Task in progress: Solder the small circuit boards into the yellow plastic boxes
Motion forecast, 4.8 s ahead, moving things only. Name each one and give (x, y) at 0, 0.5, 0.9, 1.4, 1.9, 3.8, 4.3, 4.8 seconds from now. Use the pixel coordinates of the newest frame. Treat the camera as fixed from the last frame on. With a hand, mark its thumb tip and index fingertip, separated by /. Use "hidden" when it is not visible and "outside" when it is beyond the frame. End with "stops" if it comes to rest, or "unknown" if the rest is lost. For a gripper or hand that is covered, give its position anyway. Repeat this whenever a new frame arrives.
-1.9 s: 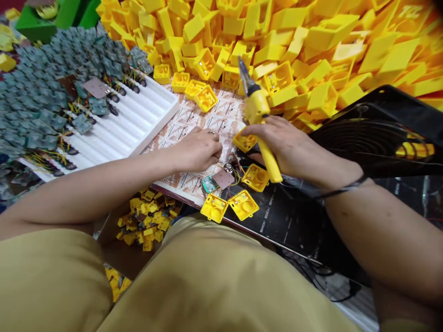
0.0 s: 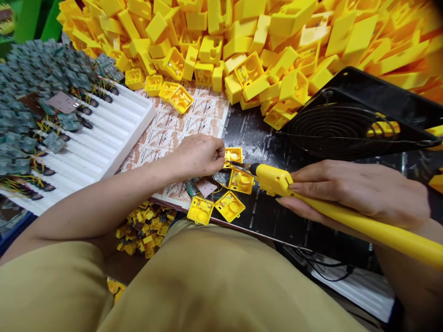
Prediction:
yellow soldering gun: (278, 183) (289, 180) (296, 148) (301, 130) (286, 186) hidden hidden (353, 189)
yellow plastic box: (233, 157) (233, 157) (232, 158) (234, 160) (235, 161) (196, 170) hidden hidden
yellow plastic box: (241, 182) (241, 182) (241, 182) (241, 182) (241, 182) (202, 196) hidden hidden
yellow plastic box: (229, 206) (229, 206) (229, 206) (229, 206) (229, 206) (184, 222) hidden hidden
yellow plastic box: (200, 210) (200, 210) (200, 210) (200, 210) (200, 210) (157, 223) hidden hidden
yellow plastic box: (181, 100) (181, 100) (181, 100) (181, 100) (181, 100) (181, 100) (184, 102) (258, 194)
yellow plastic box: (168, 91) (168, 91) (168, 91) (168, 91) (168, 91) (168, 91) (194, 132) (226, 182)
yellow plastic box: (154, 85) (154, 85) (154, 85) (154, 85) (154, 85) (154, 85) (179, 119) (209, 160)
left hand: (218, 158)/(218, 159) (220, 157)/(218, 158) (216, 160)/(222, 161) (219, 151)/(223, 150) (223, 150)/(221, 151) (194, 224)/(210, 199) (188, 89)/(173, 78) (223, 189)/(220, 159)
right hand: (281, 197)/(293, 195) (305, 198)/(310, 194) (273, 186)/(266, 161) (270, 174)/(268, 162) (286, 203)/(296, 194) unknown

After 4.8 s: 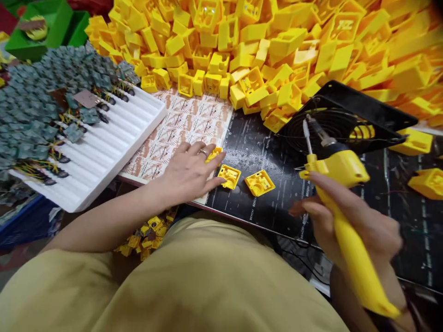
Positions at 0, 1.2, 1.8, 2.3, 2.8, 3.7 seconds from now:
yellow soldering gun: (339, 173) (277, 169) (265, 166) (282, 164) (289, 163) (252, 153)
yellow plastic box: (260, 183) (253, 191) (250, 188) (258, 190) (256, 184) (247, 182)
yellow plastic box: (229, 176) (232, 183) (238, 182) stops
yellow plastic box: (215, 155) (209, 154) (210, 179) (215, 181) stops
left hand: (227, 182)/(225, 155) (212, 168)/(220, 138) (212, 194)/(219, 154) (179, 111)/(176, 102) unknown
right hand: (300, 202)/(313, 177) (241, 207)/(247, 182) (241, 195)/(242, 177) (248, 194)/(253, 169) (259, 189)/(259, 171) (225, 190)/(228, 169)

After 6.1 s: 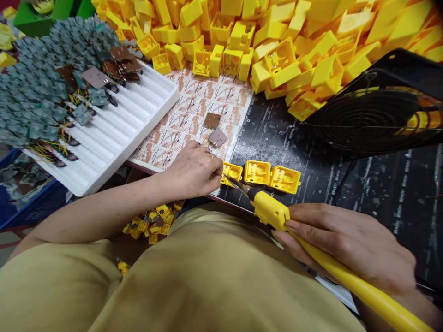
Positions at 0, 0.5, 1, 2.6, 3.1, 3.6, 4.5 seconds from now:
yellow soldering gun: (273, 212) (291, 207) hidden hidden (301, 146) (286, 149) (302, 155)
left hand: (217, 175)/(213, 178) (217, 175)/(213, 177) (208, 146)/(210, 141) (221, 166)/(216, 168) (220, 129)/(213, 127) unknown
right hand: (279, 227)/(289, 232) (304, 227)/(314, 230) unknown

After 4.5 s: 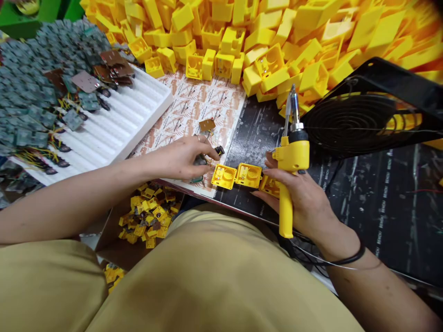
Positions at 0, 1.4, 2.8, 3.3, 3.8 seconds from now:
yellow soldering gun: (292, 157) hidden (291, 209) (314, 201) hidden
left hand: (208, 166)/(216, 163) (234, 163)/(229, 167) (236, 169)/(226, 172) (236, 170)/(226, 171) (209, 173)/(218, 167)

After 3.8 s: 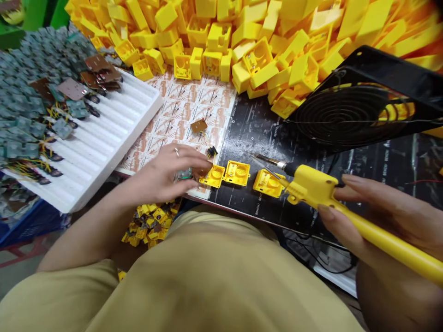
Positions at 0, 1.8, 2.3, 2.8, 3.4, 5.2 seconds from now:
yellow soldering gun: hidden (313, 198) (329, 157) (296, 141) (287, 136) hidden
yellow plastic box: (269, 183) (269, 183) (269, 183) (258, 170) (251, 164) (247, 159)
yellow plastic box: (237, 172) (237, 172) (242, 174) (227, 190) stops
left hand: (199, 175)/(208, 168) (229, 161)/(222, 166) (244, 180)/(250, 154) (201, 134)/(209, 136) (203, 145)/(204, 146) (238, 146)/(237, 148)

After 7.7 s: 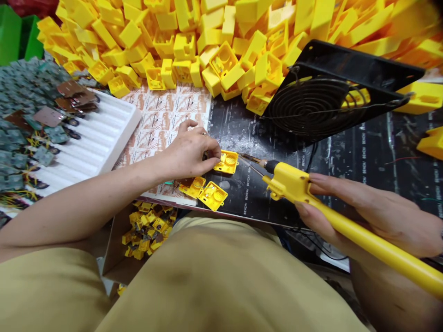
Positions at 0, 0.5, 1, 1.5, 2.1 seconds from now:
yellow soldering gun: (291, 184) (276, 190) (265, 185) (262, 184) (322, 172)
right hand: (298, 196)/(312, 166) (284, 203)/(290, 196) (272, 200)/(278, 196) (269, 201)/(276, 202) (319, 188)/(390, 159)

